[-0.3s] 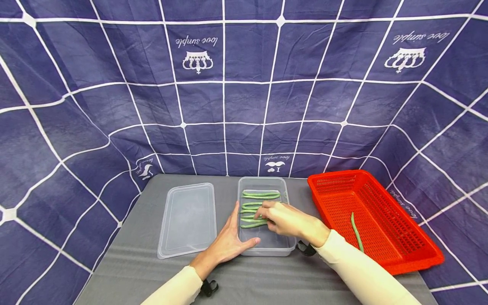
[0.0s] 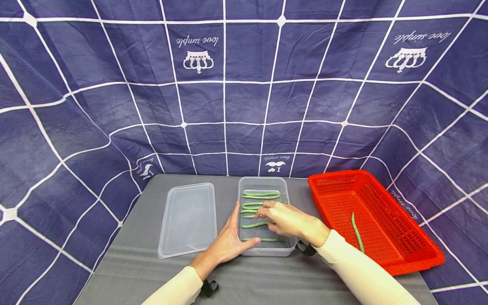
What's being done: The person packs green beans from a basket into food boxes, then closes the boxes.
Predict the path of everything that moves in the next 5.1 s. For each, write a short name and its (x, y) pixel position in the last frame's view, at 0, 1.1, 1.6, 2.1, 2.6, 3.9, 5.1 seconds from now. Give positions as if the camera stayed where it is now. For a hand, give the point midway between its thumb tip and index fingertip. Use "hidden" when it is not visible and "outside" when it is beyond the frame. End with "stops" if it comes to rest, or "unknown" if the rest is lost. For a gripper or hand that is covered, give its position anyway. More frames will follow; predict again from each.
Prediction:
green bean: (357, 232) (357, 232) (357, 232) (357, 232) (364, 236) (351, 224) (328, 197)
right hand: (261, 225) (294, 212) (328, 203) (346, 215) (351, 224) (341, 214) (324, 199)

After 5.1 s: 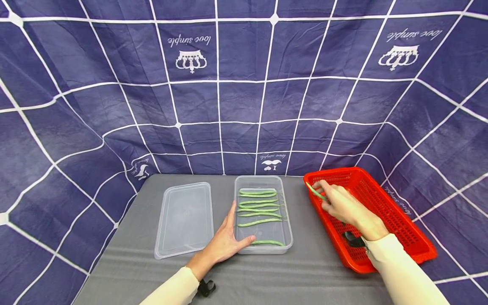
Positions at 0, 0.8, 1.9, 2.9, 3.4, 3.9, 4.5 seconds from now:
green bean: (321, 197) (290, 201) (262, 211) (254, 218) (256, 234) stops
right hand: (319, 197) (291, 203) (267, 214) (258, 221) (257, 224) (254, 222) (234, 210)

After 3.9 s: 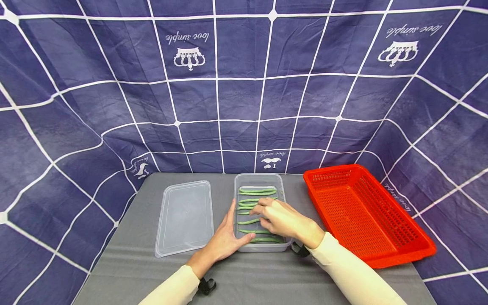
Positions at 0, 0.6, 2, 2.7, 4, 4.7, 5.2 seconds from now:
translucent plastic box lid: (185, 217) (185, 217) (186, 216) (187, 215) (193, 172) (212, 161) (230, 167)
left hand: (241, 218) (230, 214) unknown
right hand: (253, 220) (234, 208) (197, 207) (198, 207) (221, 167) (243, 158) (262, 165)

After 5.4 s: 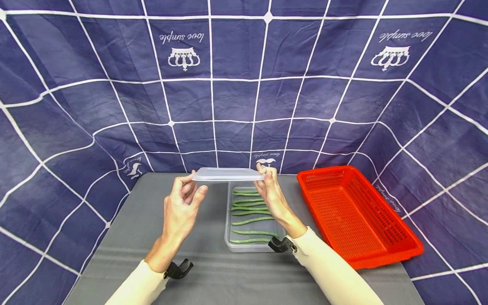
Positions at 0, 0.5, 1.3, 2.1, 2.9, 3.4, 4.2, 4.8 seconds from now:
translucent plastic box lid: (228, 175) (239, 182) (252, 200) (254, 207) stops
left hand: (196, 184) (209, 195) (226, 219) (229, 229) (230, 231) (230, 222) (236, 188) (238, 186)
right hand: (263, 174) (264, 182) (273, 198) (273, 211) (278, 219) (278, 217) (263, 184) (262, 184)

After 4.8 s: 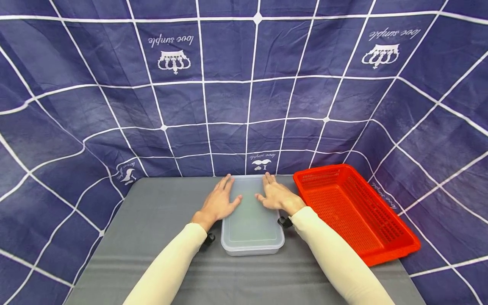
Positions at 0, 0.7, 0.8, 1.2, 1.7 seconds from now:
left hand: (234, 188) (234, 192) (235, 194) (234, 208) (235, 217)
right hand: (258, 186) (258, 188) (259, 191) (262, 209) (265, 215)

